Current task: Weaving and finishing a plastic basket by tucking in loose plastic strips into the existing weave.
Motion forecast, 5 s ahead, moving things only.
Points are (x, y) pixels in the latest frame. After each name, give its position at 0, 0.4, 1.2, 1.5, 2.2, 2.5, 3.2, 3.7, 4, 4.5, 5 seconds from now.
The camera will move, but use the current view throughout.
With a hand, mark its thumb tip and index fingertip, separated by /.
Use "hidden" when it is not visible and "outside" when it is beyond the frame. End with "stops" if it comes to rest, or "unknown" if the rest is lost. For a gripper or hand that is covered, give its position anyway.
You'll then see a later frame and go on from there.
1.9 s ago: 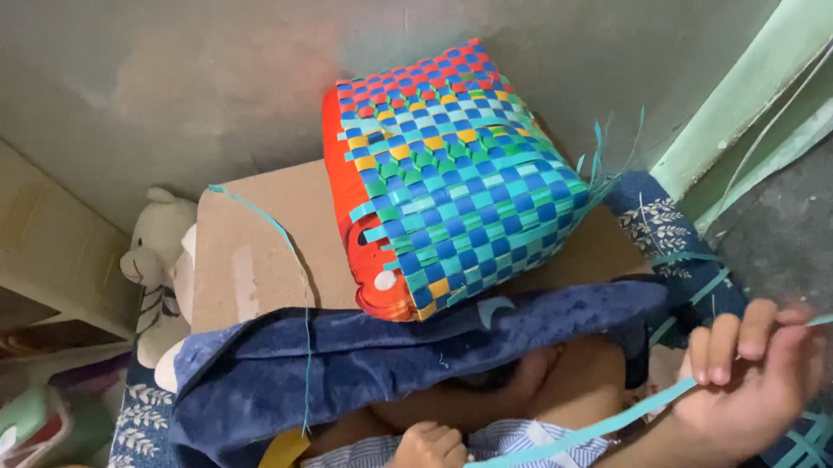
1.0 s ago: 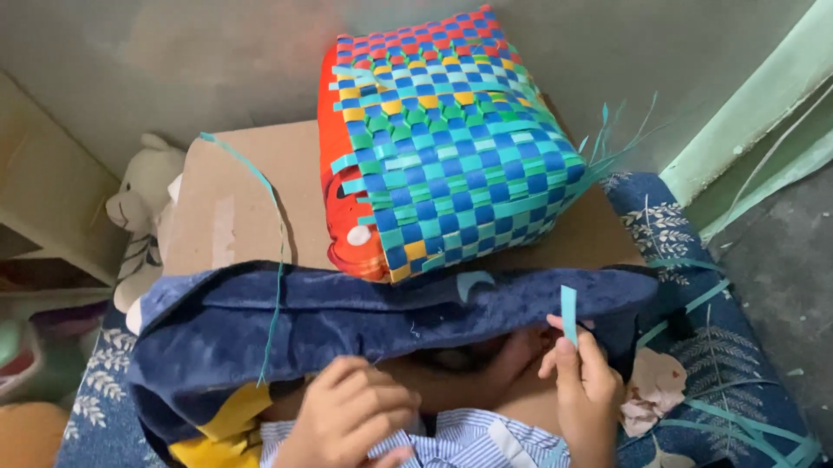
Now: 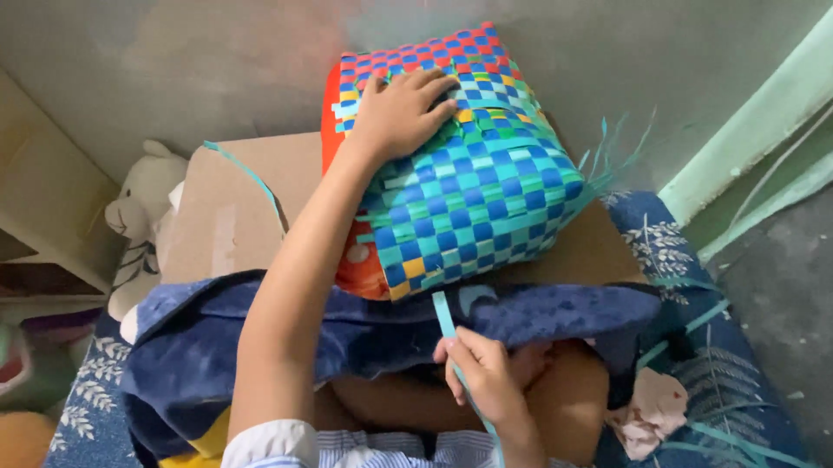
colorful woven plastic basket stuffed with an orange cushion: (456, 162) (459, 165) (456, 171) (466, 174) (417, 158) (409, 159) (459, 163) (419, 118) (425, 117) (451, 108) (433, 130)
long teal plastic strip: (466, 383) (457, 379) (625, 388) (598, 409) (544, 330) (499, 352) (426, 369) (429, 327) (543, 344) (618, 322) (706, 297)
left hand: (454, 102)/(451, 77) (458, 110)/(456, 79) (459, 112)/(459, 81) (462, 108)/(470, 96) (485, 354)/(505, 301) (495, 266)/(512, 243) (528, 328)/(532, 309) (435, 156)/(472, 144) (455, 141)/(461, 148) (431, 232)/(436, 195) (341, 207)/(326, 188)
right hand: (451, 342)/(439, 363) (449, 332)/(435, 325) (576, 271)/(582, 271) (550, 269)/(550, 276) (595, 285)/(578, 298) (512, 301)/(507, 249) (439, 311)/(427, 306) (446, 279)/(434, 275) (549, 255)/(527, 247) (706, 207)/(726, 244) (596, 172)/(602, 204)

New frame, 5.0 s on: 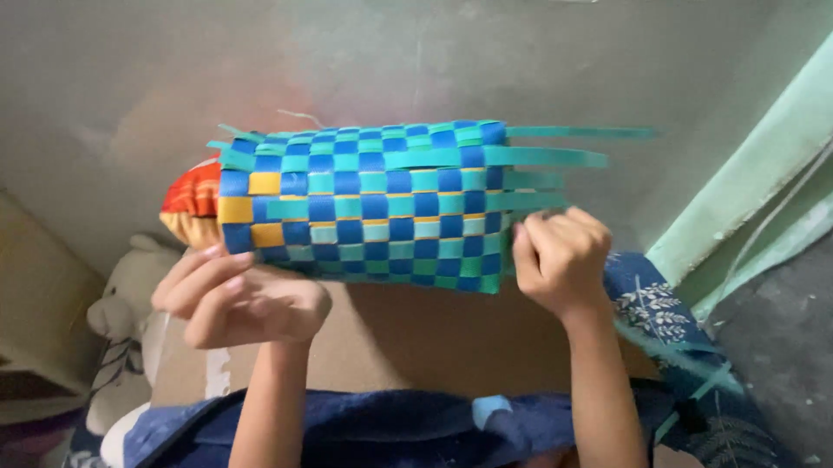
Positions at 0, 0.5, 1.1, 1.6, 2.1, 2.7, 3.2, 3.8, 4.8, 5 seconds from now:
colorful woven plastic basket stuffed with an orange cushion: (362, 204) (363, 201) (363, 199) (360, 191) (369, 189) (367, 184) (359, 192) (354, 187) stops
long teal plastic strip: (638, 338) (602, 284) (520, 252) (517, 247) (526, 244) (527, 250) (530, 258) (530, 247) stops
left hand: (249, 315)/(242, 290) (284, 287)/(279, 274) (326, 282)/(309, 288) (318, 275)/(315, 277) (240, 311)/(225, 281) (254, 277)/(251, 279) (261, 279)/(255, 285) (278, 290)/(275, 285) (287, 290)/(281, 287) (286, 292)/(281, 290)
right hand: (527, 222)/(535, 253) (566, 231)/(537, 219) (519, 261)/(531, 238) (519, 249)/(522, 239) (515, 241)/(524, 249) (510, 243)/(523, 256) (508, 247)/(523, 265) (504, 239)/(519, 256) (498, 236)/(514, 248) (501, 243)/(516, 252)

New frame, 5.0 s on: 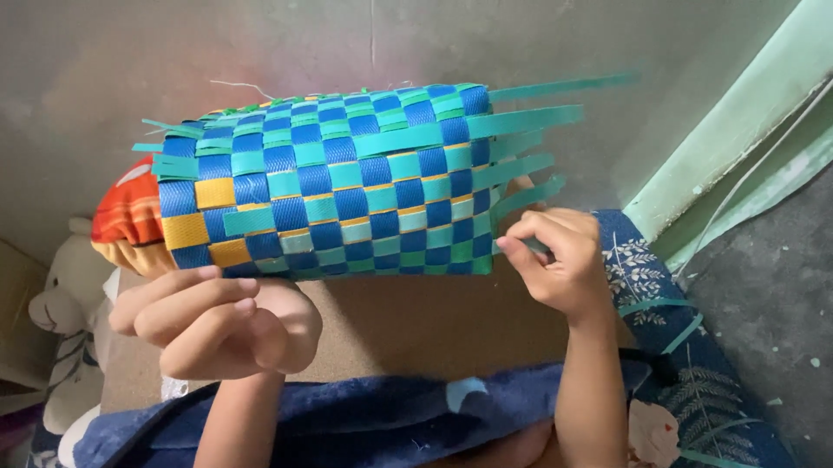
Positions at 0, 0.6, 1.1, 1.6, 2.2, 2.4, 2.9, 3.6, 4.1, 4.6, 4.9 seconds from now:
long teal plastic strip: (531, 244) (532, 248) (499, 245) (514, 247) (489, 247) (497, 247) (454, 281) (469, 263) stops
left hand: (247, 325)/(242, 318) (247, 324)/(248, 318) (263, 322)/(249, 308) (256, 330)/(253, 315) (248, 317)/(246, 314) (244, 328)/(250, 309) (261, 320)/(263, 316) (253, 338)/(281, 325) (263, 314)/(277, 322) (266, 313)/(282, 319) (271, 326)/(297, 317)
right hand: (498, 240)/(516, 251) (503, 233)/(517, 253) (496, 239)/(516, 259) (535, 242)/(543, 259) (490, 243)/(507, 260) (480, 267)/(492, 215) (445, 271)/(449, 272) (469, 273)/(474, 278) (467, 264)/(472, 266) (453, 264)/(464, 247) (470, 269)/(477, 248)

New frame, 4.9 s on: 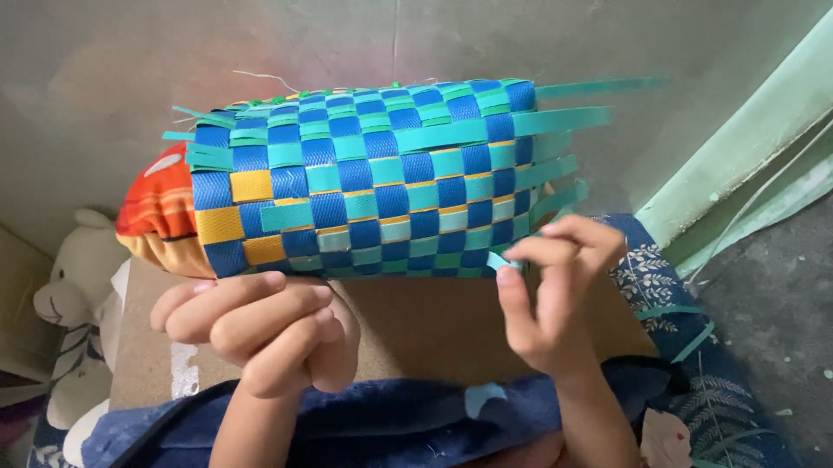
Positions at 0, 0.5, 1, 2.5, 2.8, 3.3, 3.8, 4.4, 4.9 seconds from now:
colorful woven plastic basket stuffed with an orange cushion: (362, 182) (368, 176) (367, 179) (355, 186) (344, 172) (351, 170) (344, 170) (346, 171) (340, 173)
long teal plastic strip: (504, 263) (505, 258) (552, 231) (429, 268) (437, 271) (417, 262) (418, 283) (451, 259) (439, 260)
left hand: (309, 332)/(333, 321) (332, 309)/(347, 311) (334, 297)/(348, 311) (336, 404)/(302, 352) (349, 404)/(333, 345) (362, 375)/(350, 335) (356, 380)/(336, 343) (378, 313)/(344, 340) (376, 317)/(354, 346)
right hand: (503, 271)/(513, 250) (483, 258)/(498, 244) (500, 249)/(566, 180) (439, 270)/(432, 251) (444, 259)/(450, 263) (385, 313)/(381, 309) (406, 343)/(396, 297) (452, 264)/(467, 277) (448, 262)/(464, 265)

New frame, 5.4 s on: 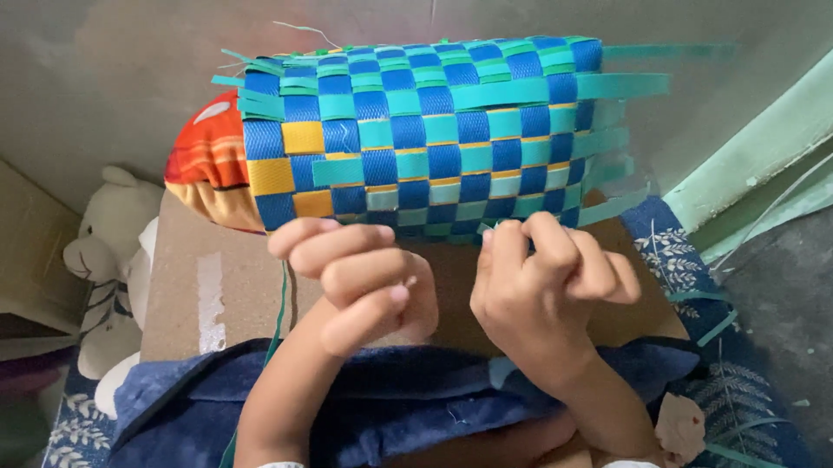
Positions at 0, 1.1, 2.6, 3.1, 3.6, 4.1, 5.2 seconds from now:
colorful woven plastic basket stuffed with an orange cushion: (416, 142) (413, 157) (402, 125) (403, 140) (399, 142) stops
long teal plastic strip: (488, 229) (484, 246) (480, 226) (476, 232) (470, 234) (460, 228) (470, 228)
left hand: (420, 255)/(397, 302) (217, 218)/(249, 143) (220, 199)/(246, 189) (203, 188)/(246, 197) (206, 192)/(247, 206) (230, 194)/(262, 206) (233, 200)/(260, 206)
right hand: (506, 223)/(512, 240) (485, 237)/(497, 246) (476, 257)/(487, 234) (490, 239)/(493, 244) (465, 244)/(490, 254) (457, 234)/(459, 247) (468, 231)/(472, 235)

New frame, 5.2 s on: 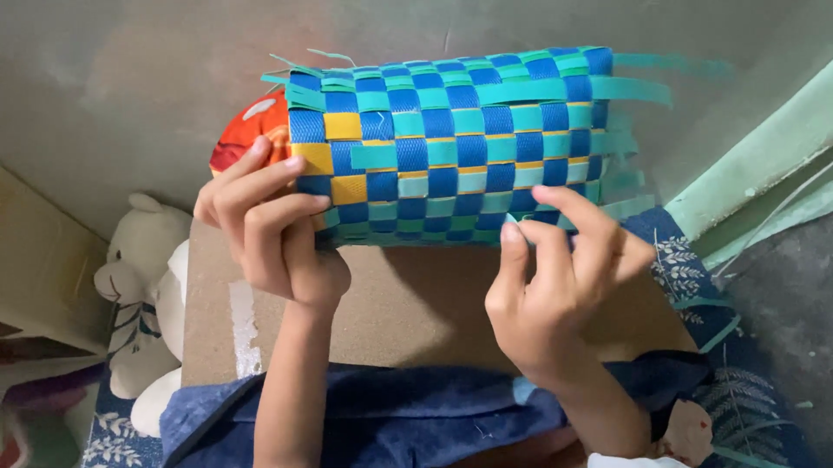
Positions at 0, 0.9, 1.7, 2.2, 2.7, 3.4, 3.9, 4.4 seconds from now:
long teal plastic strip: (512, 224) (512, 216) (543, 229) (527, 243) (530, 229) (518, 234) (499, 238) (521, 243)
left hand: (304, 202)/(325, 207) (309, 208)/(328, 209) (309, 211)/(332, 217) (303, 216)/(325, 224) (307, 213)/(328, 221) (316, 210)/(335, 219) (306, 215)/(328, 220) (302, 216)/(318, 219)
right hand: (510, 227)/(514, 230) (513, 216)/(520, 224) (529, 224)/(608, 157) (508, 248)/(539, 216) (524, 222)/(627, 173) (528, 235)/(538, 239) (505, 232)/(508, 222) (458, 239)/(451, 249)

